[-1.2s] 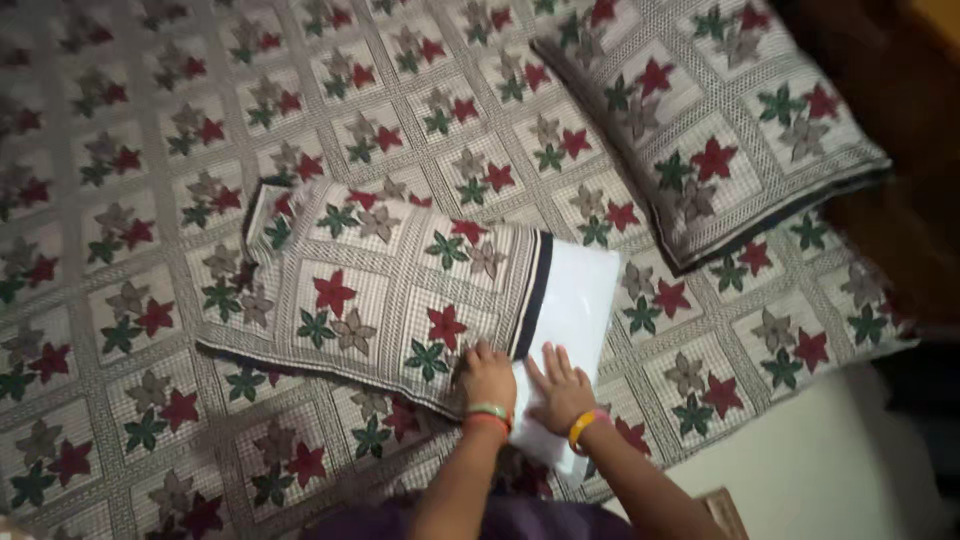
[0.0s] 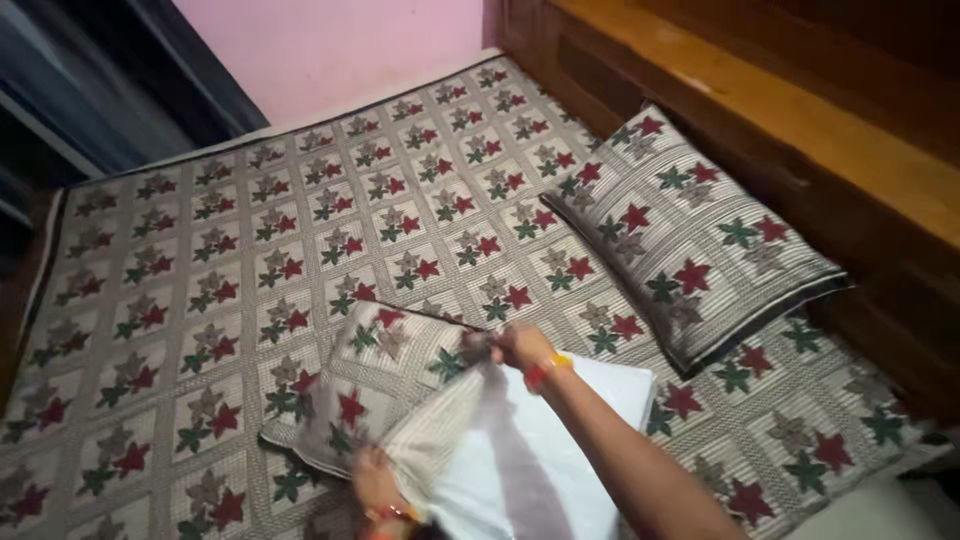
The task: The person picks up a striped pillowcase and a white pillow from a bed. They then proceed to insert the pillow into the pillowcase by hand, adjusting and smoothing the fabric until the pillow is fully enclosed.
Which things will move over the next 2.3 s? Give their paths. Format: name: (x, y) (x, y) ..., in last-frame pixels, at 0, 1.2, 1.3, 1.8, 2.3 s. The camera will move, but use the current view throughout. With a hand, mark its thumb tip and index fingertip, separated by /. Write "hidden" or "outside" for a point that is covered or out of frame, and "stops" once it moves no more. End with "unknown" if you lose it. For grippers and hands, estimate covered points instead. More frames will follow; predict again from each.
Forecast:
floral striped pillowcase: (393, 393) (519, 415) (526, 416) (513, 402) (505, 400)
white pillow: (533, 453) outside (542, 533) outside outside
left hand: (371, 441)/(370, 426) (483, 417)/(484, 410) (502, 417)/(500, 409) (436, 486)/(435, 466) (454, 449)/(434, 455)
right hand: (503, 350)/(496, 347) (527, 516)/(508, 490) (507, 506)/(490, 489) outside/(476, 453) (491, 537)/(486, 495)

